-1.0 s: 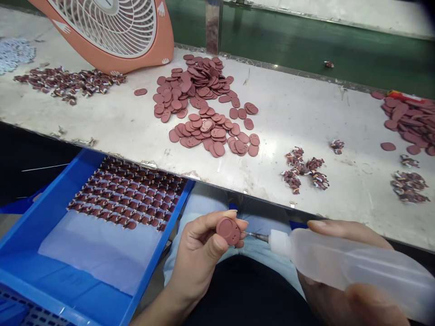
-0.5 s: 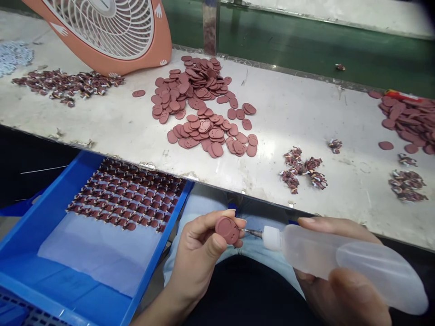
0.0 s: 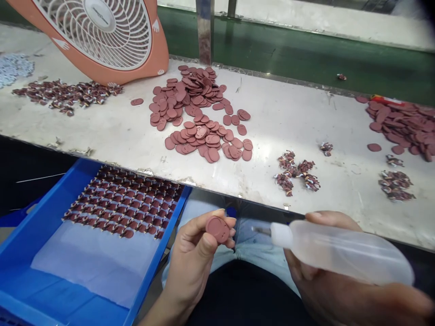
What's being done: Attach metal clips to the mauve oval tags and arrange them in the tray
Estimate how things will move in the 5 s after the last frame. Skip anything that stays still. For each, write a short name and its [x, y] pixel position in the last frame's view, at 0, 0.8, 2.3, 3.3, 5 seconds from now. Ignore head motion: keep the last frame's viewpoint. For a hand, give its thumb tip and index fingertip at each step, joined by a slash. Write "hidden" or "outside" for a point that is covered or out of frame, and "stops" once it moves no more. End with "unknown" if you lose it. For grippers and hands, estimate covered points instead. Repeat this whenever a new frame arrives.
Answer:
clear glue bottle with needle tip: [340, 253] [245, 170] stops
mauve oval tag: [217, 229] [194, 218] [236, 257] [231, 252] [226, 248]
small maroon and silver clip: hidden [293, 175] [257, 245] [241, 252] [237, 265]
left hand: [210, 235]/[219, 216] [196, 217]/[194, 203] [227, 246]/[241, 259] [224, 241]/[235, 254] [226, 248]/[234, 244]
right hand: outside/[307, 215] [282, 181]/[286, 163] [257, 256]/[252, 249] [252, 256]/[241, 262] [250, 265]/[236, 270]

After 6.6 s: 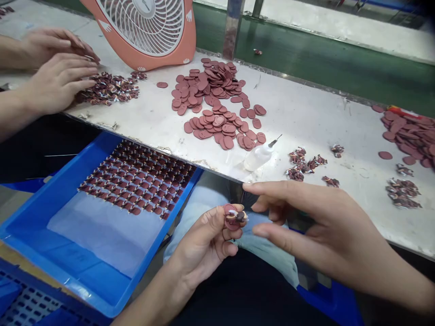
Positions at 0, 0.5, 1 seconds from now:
mauve oval tag: [231, 216] [216, 211] [207, 186]
small maroon and silver clip: [237, 217] [221, 209] [200, 197]
left hand: [227, 209]/[237, 210] [208, 201]/[220, 210] [202, 206]/[196, 203]
right hand: [257, 225]/[246, 190] [229, 215]/[216, 207] [215, 203]/[204, 194]

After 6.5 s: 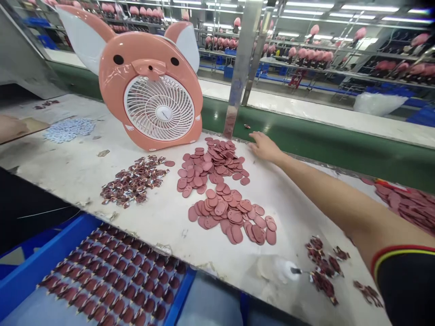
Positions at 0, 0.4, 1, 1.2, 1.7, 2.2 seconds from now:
mauve oval tag: hidden hidden [200, 246] outside outside outside
small maroon and silver clip: [247, 126] [254, 131] [344, 220] stops
right hand: [247, 146]/[247, 138] [250, 135]/[252, 131] [310, 191]/[312, 194] outside unknown

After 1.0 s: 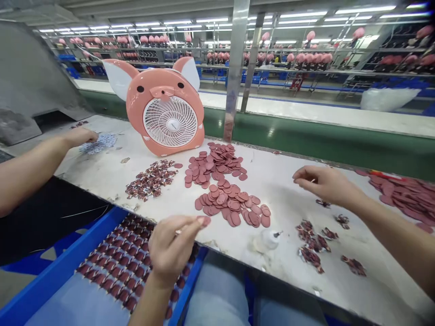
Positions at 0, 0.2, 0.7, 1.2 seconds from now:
mauve oval tag: [204, 221] [231, 282] outside [234, 301]
left hand: [197, 219]/[203, 216] [215, 277]/[227, 294] outside/[253, 295] [233, 316]/[230, 281]
right hand: [296, 179]/[299, 182] [318, 261]/[314, 264] outside/[279, 317] [289, 274]/[285, 264]

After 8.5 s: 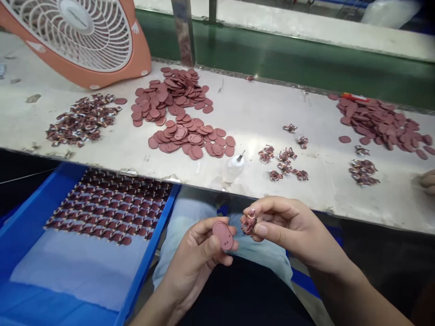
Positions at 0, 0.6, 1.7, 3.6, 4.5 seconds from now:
mauve oval tag: [223, 235] [218, 240] [210, 239] [198, 247] [206, 257]
small maroon and silver clip: [249, 223] [226, 236] [218, 243] [205, 248] [216, 276]
left hand: [221, 234]/[224, 223] [213, 238]/[225, 233] [206, 238]/[217, 242] [191, 246]/[210, 237] [203, 270]/[213, 249]
right hand: [254, 229]/[247, 218] [231, 247]/[227, 242] [223, 248]/[216, 249] [214, 257]/[213, 258] [230, 284]/[212, 274]

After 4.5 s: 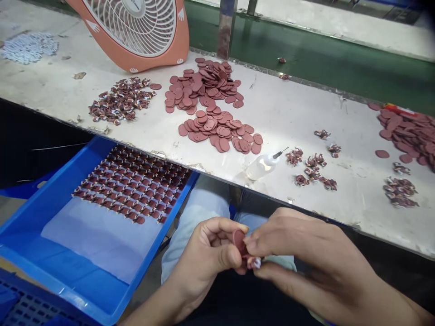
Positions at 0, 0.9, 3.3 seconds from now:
small maroon and silver clip: [254, 263] [248, 245] hidden
left hand: [243, 254]/[245, 238] [229, 229]/[247, 237] [157, 194]/[153, 186]
right hand: [263, 273]/[252, 259] [254, 257]/[245, 241] [262, 191]/[289, 169]

